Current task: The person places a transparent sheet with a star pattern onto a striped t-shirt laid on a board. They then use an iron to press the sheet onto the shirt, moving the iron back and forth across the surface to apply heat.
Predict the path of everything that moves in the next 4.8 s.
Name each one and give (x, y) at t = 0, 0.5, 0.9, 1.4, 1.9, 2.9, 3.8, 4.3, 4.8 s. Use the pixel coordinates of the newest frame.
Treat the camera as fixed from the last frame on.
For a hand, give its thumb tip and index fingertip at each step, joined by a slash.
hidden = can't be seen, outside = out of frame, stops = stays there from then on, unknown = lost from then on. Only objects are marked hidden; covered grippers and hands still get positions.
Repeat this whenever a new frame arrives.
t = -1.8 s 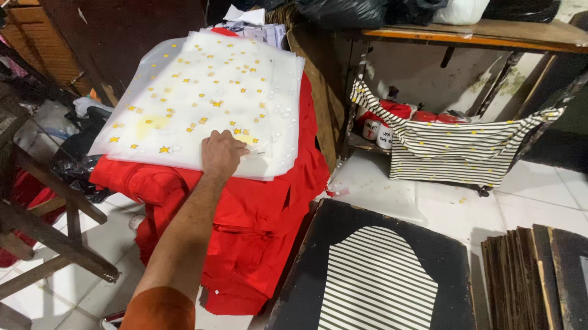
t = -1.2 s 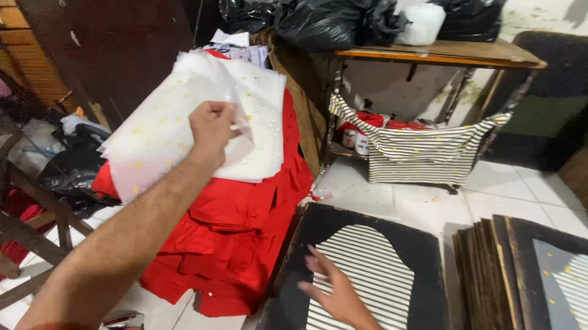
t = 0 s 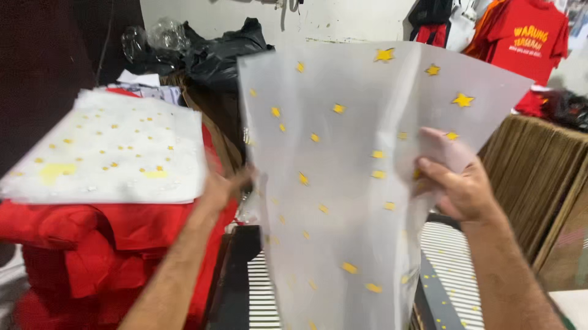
transparent sheet with yellow stars: (345, 188) (415, 241) (345, 254) (293, 327) (290, 301) (293, 298) (292, 305) stops
left hand: (253, 172)/(207, 153) (276, 273)/(340, 245) (280, 264)/(270, 242) outside/(232, 326) (254, 329)/(252, 317) outside outside stops
right hand: (424, 167)/(426, 136) (468, 193)/(463, 170) (402, 223)/(401, 206) (346, 325)/(354, 322) (329, 328)/(332, 312) (329, 328)/(336, 312) outside outside outside

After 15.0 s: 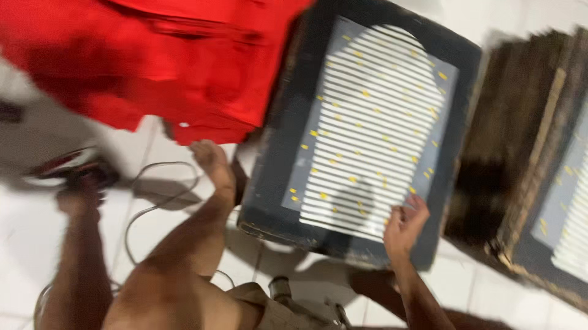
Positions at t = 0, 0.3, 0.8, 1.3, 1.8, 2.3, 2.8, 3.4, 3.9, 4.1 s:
chrome clothes iron with dark handle: (78, 171) (67, 178) (405, 280) (324, 184) (317, 173) (320, 168) (319, 181) (307, 181) (307, 178) (317, 173)
left hand: (87, 165)/(85, 183) (42, 160)/(47, 137) (259, 267)/(261, 261) (317, 287)/(314, 289) (296, 196)/(294, 178) (301, 204)/(302, 190) (299, 205)/(301, 193) (310, 211)/(306, 184) (292, 202)/(294, 186) (294, 208)/(295, 190)
right hand: (399, 212)/(414, 202) (281, 225)/(272, 202) (351, 230)/(349, 209) (324, 175)/(335, 173) (316, 170)/(324, 165) (319, 170)/(325, 165) (323, 174)/(330, 169) (330, 165)/(339, 163) (328, 172)/(337, 169) (318, 181)/(325, 164)

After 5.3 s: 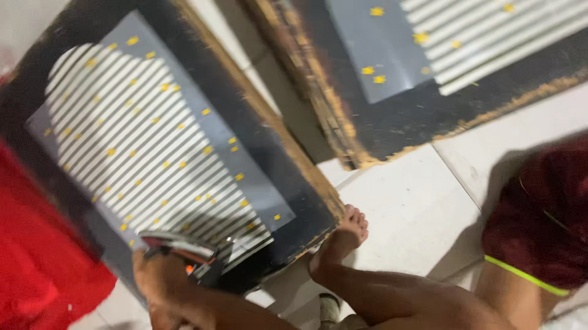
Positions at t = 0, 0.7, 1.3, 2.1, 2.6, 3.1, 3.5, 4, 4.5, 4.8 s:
chrome clothes iron with dark handle: (188, 255) (160, 268) (164, 251) (176, 245) (173, 244) (199, 228) (196, 267) (195, 248) (209, 236) (210, 222)
left hand: (180, 315)/(151, 303) (185, 293)/(168, 282) (178, 299)/(161, 287) (174, 301)/(162, 289) (183, 279)/(156, 268) (182, 279)/(157, 266) (175, 282)/(156, 268) (175, 282)/(158, 268) (193, 265)/(168, 251) (191, 266)/(166, 252)
right hand: (344, 214)/(338, 211) (149, 281)/(154, 258) (153, 252)/(160, 236) (164, 237)/(169, 226) (169, 244)/(173, 230) (191, 227)/(199, 213) (191, 269)/(195, 255) (189, 247)/(195, 234) (203, 234)/(211, 223) (205, 218)/(213, 207)

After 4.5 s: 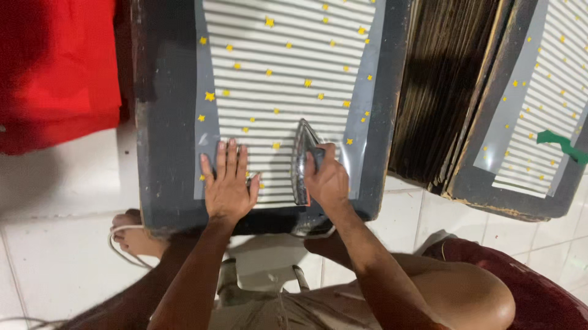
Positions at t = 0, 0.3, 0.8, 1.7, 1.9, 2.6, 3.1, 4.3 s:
chrome clothes iron with dark handle: (309, 163) (313, 152) (317, 150) (348, 163) (342, 157) (335, 156) (338, 144) (336, 136)
left hand: (260, 178)/(246, 149) (258, 178)/(245, 148) (265, 177)/(246, 148) (249, 171)/(247, 147) (249, 173)/(249, 149) (262, 174)/(253, 149) stops
right hand: (309, 158)/(317, 154) (316, 147)/(325, 142) (314, 147)/(323, 141) (331, 155)/(334, 142) (328, 153)/(333, 148) (333, 153)/(339, 148) (335, 139)/(341, 136) (344, 127)/(352, 125)

